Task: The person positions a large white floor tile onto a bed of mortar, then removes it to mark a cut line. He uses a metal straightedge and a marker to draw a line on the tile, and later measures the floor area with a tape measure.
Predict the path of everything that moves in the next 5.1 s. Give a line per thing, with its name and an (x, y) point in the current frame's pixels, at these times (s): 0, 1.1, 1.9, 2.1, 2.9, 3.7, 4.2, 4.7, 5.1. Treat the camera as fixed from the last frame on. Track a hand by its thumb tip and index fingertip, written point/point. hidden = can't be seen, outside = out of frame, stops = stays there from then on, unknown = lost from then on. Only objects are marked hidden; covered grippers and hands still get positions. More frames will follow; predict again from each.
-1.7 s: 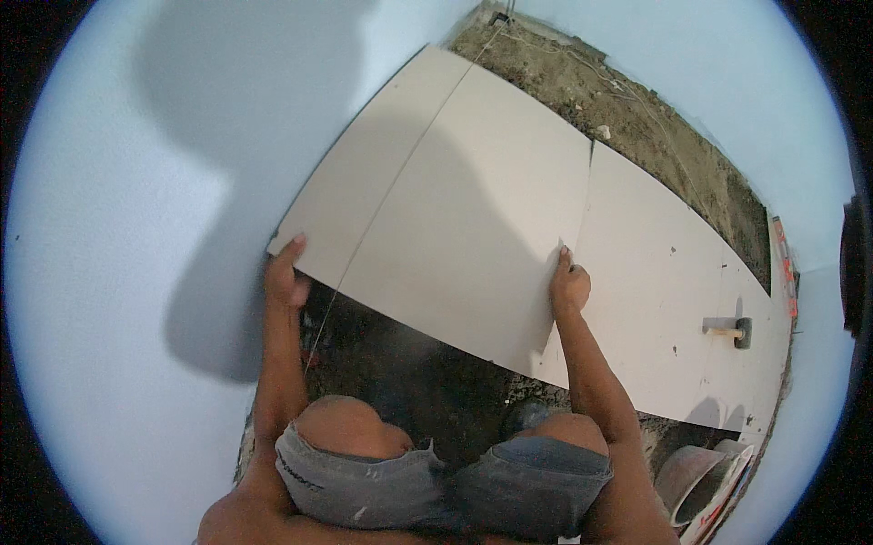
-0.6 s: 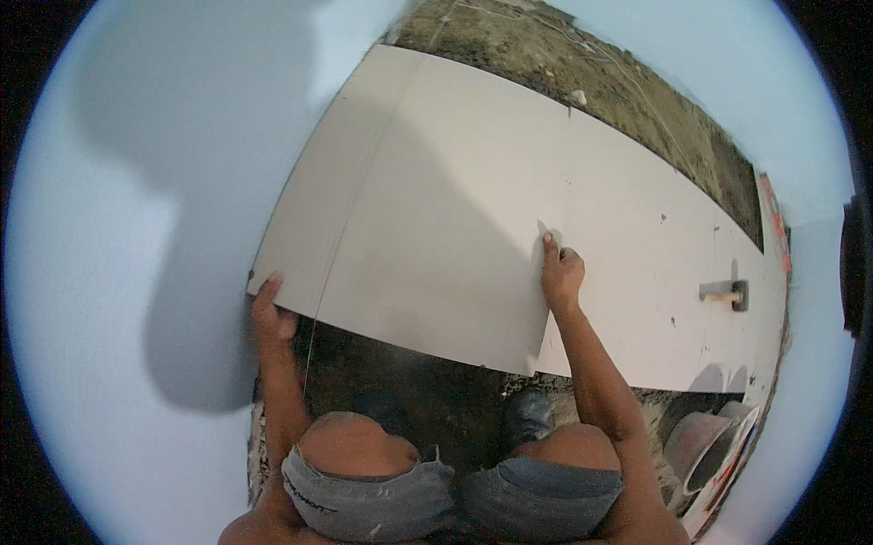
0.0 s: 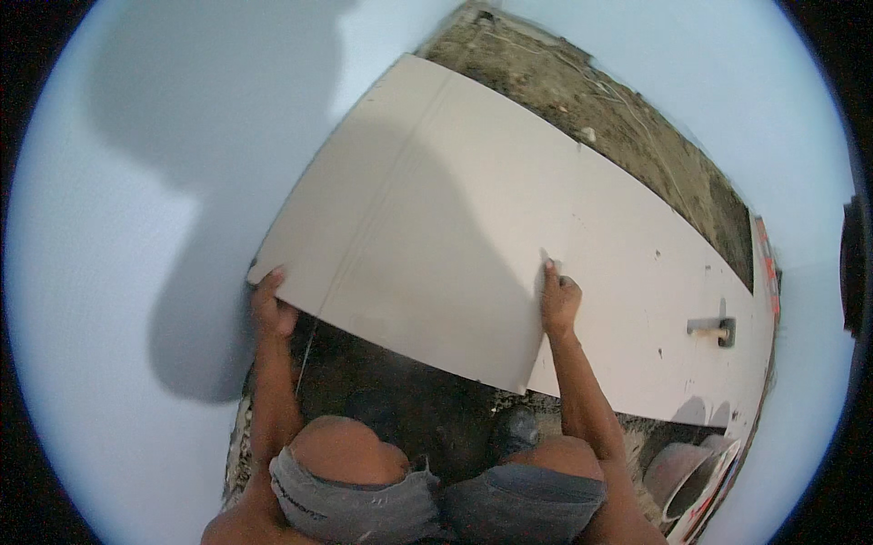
large white floor tile: (416, 221) (460, 243) (468, 251) (479, 251) (621, 432) (689, 493) (676, 479) stops
left hand: (278, 272)/(280, 257) (326, 321)/(315, 324) (329, 276)/(303, 289) (339, 263)/(313, 292) (196, 411)/(180, 431) (672, 480)/(661, 485) (656, 499)/(643, 488) (694, 456)/(677, 441) (744, 385)/(740, 365)
right hand: (549, 264)/(551, 293) (589, 288)/(571, 308) (606, 278)/(586, 290) (612, 274)/(595, 293) (691, 469)/(657, 495) outside (652, 537)/outside outside outside

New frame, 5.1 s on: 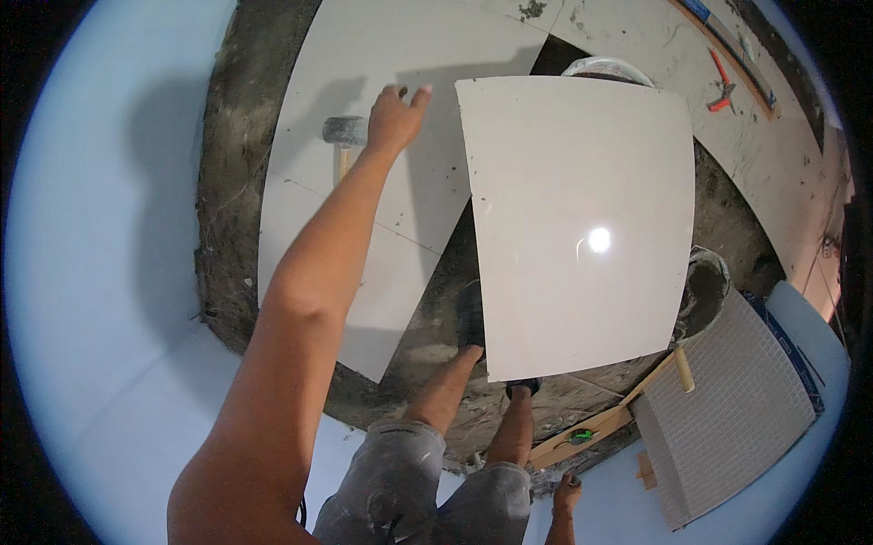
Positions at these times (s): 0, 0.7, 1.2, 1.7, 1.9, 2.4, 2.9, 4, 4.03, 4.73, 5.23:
blue marker pen: hidden hidden hidden hidden hidden hidden (598, 435) (551, 442) (550, 446) (595, 412) (553, 294)
small clear pen cap: hidden hidden hidden hidden hidden hidden hidden hidden hidden (565, 422) (532, 348)
left hand: (429, 93)/(400, 93) (431, 72)/(405, 66) (396, 296)/(384, 290) (379, 327)/(374, 319) (384, 323)/(377, 309) (595, 470)/(584, 432) (579, 434)/(580, 408) (522, 442)/(522, 426) (519, 446)/(518, 431) (563, 429)/(543, 425) (532, 362)/(536, 375)
right hand: (566, 473)/(569, 477) (565, 462)/(564, 464) (543, 479)/(539, 482) (545, 475)/(553, 475) (537, 469)/(546, 469) (544, 473)/(541, 470) (531, 452)/(528, 452) (558, 441)/(557, 435) (553, 446)/(554, 440) (583, 416)/(580, 418) (543, 314)/(544, 320)

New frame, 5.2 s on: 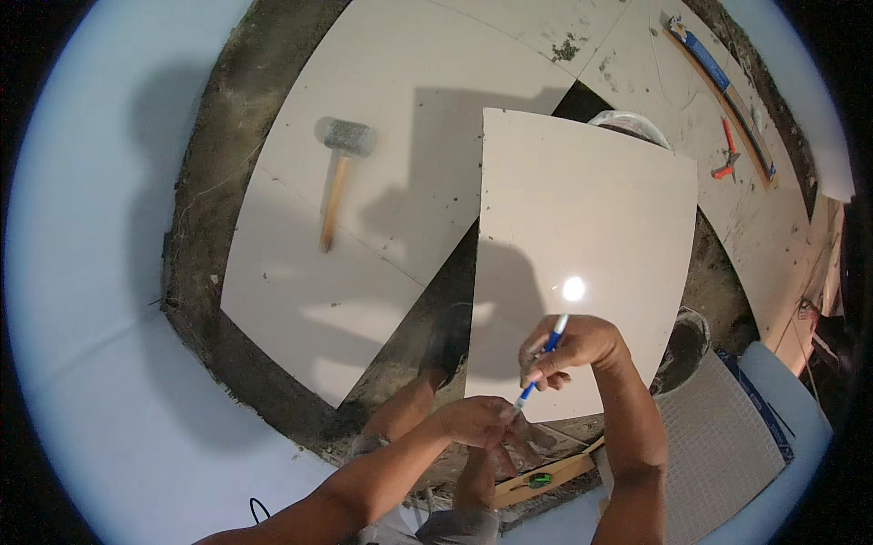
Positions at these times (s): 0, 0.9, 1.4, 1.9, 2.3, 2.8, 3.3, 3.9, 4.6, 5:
blue marker pen: (543, 358) (533, 104) (521, 107) (521, 107) (530, 112) (596, 384) (562, 439) (509, 452) (581, 511) (610, 497)
small clear pen cap: (514, 409) (533, 459) (535, 459) (538, 459) (535, 453) (535, 418) (532, 426) (502, 449) hidden hidden
left hand: (511, 422)/(513, 434) (534, 463)/(509, 471) (532, 466)/(511, 468) (537, 465)/(517, 470) (535, 461)/(514, 465) (534, 426)/(532, 418) (531, 432)/(526, 426) (495, 455)/(491, 445) (435, 461)/(418, 429) (391, 477)/(372, 457)
right hand: (534, 379)/(531, 384) (513, 104)/(513, 108) (503, 110)/(506, 112) (502, 111)/(511, 117) (517, 115)/(519, 124) (581, 381)/(580, 385) (570, 445)/(576, 432) (521, 461)/(522, 456) (565, 509)/(569, 505) (591, 507)/(602, 504)

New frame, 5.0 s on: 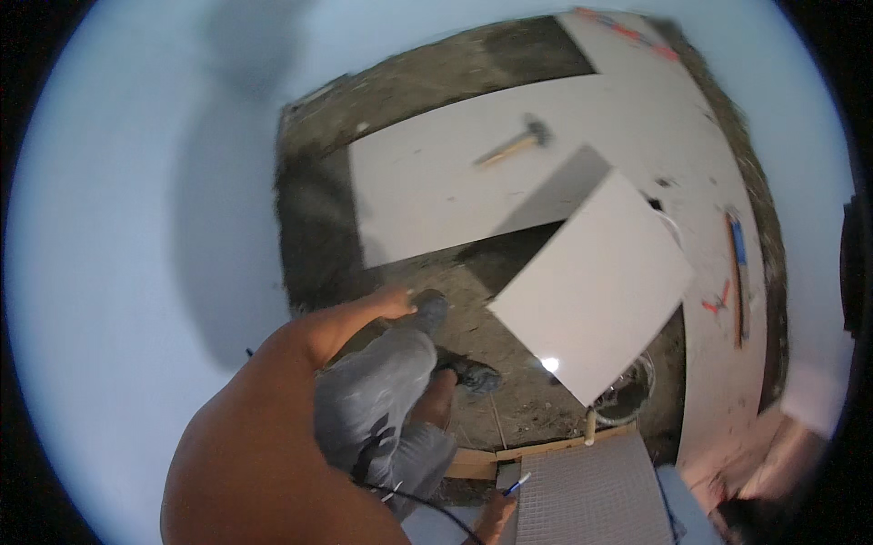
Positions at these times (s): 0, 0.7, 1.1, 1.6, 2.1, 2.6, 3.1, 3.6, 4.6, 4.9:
blue marker pen: (516, 486) (558, 491) (489, 514) (491, 541) outside outside (634, 504) (747, 466) (702, 512) (734, 541)
left hand: (414, 313)/(407, 295) (325, 281)/(324, 278) (320, 279)/(319, 279) (329, 273)/(325, 257) (358, 374)/(349, 362) (495, 286)/(481, 271) (532, 324)/(517, 323) (803, 290)/(787, 269) unknown
right hand: (491, 491)/(500, 496) (556, 487)/(543, 490) (474, 505)/(466, 502) (478, 536)/(476, 534) outside outside (634, 497)/(624, 501) (746, 467)/(745, 463) (707, 502)/(710, 500) (740, 534)/(738, 532)

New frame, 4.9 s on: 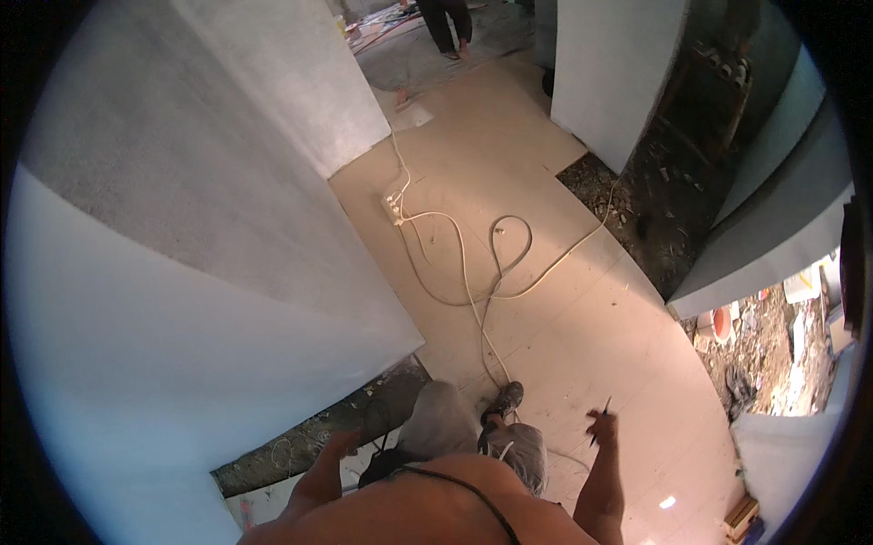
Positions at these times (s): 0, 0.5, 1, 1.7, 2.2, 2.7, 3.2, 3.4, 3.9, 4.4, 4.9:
blue marker pen: (600, 422) (616, 343) (612, 246) hidden hidden (487, 29) (447, 17) (433, 14) (404, 9) (389, 13) (400, 26)
left hand: (360, 429)/(356, 430) (416, 346)/(412, 347) (403, 195)/(399, 205) (433, 178)/(433, 192) (390, 81)/(388, 88) (416, 87)/(417, 93) (367, 49)/(365, 55) (371, 47)/(369, 54) (383, 49)/(384, 54) (337, 31)/(337, 36) (354, 31)/(356, 34)
right hand: (591, 417)/(588, 417) (606, 343)/(604, 346) (601, 245)/(602, 254) (564, 104)/(564, 110) (530, 93)/(534, 98) (478, 26)/(481, 30) (472, 43)/(473, 44) (466, 40)/(467, 42) (402, 10)/(404, 11) (387, 13)/(390, 15) (398, 26)/(402, 27)

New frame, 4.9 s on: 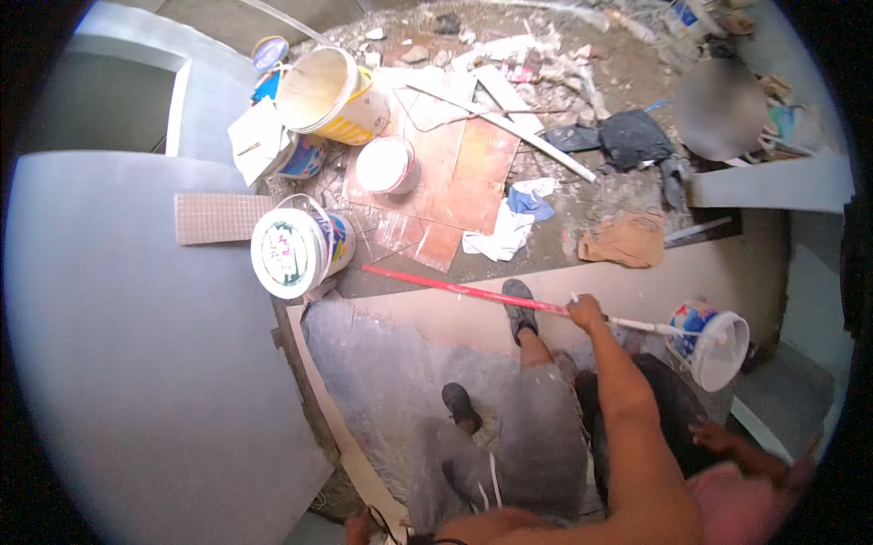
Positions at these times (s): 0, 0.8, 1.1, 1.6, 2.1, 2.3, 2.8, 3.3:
long metal straightedge: (507, 125) (526, 140) (493, 161) (443, 402) (369, 478) (369, 512) outside outside
left hand: (361, 505)/(366, 502) (381, 527)/(376, 523) (419, 519)/(414, 514) (465, 530)/(461, 526) (510, 535)/(519, 529) (536, 531)/(545, 523) (529, 523)/(535, 513) outside
right hand: (569, 301)/(576, 302) (575, 186)/(578, 175) (569, 258)/(570, 254) (524, 430)/(546, 399) (363, 523)/(359, 501) outside/(346, 530) outside outside

